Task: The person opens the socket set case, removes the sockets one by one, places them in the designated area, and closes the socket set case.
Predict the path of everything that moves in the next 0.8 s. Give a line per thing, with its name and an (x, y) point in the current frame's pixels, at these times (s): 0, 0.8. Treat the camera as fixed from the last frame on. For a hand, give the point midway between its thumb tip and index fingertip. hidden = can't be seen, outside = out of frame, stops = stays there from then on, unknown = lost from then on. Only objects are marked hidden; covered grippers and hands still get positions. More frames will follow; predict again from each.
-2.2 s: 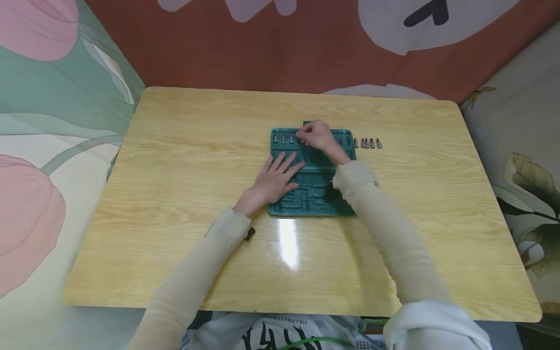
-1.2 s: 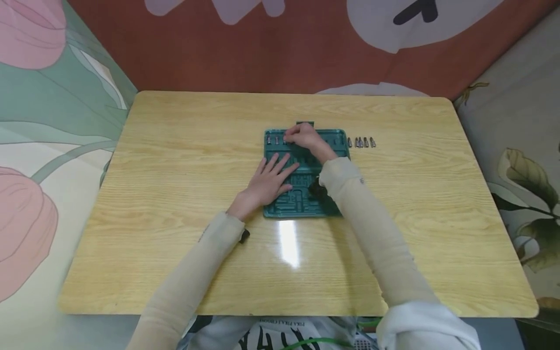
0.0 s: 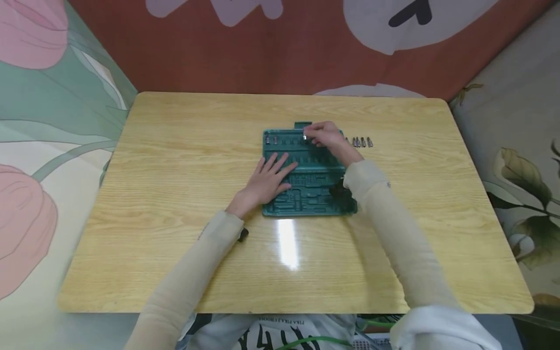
small metal socket: (305, 136) (373, 138)
right hand: (306, 130) (374, 129)

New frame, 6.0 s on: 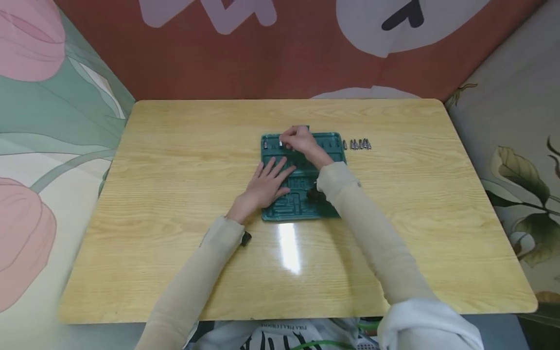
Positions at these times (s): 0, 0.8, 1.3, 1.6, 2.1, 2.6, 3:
small metal socket: (281, 143) (344, 141) (373, 141) stops
right hand: (282, 136) (346, 136) (375, 136) (377, 140) stops

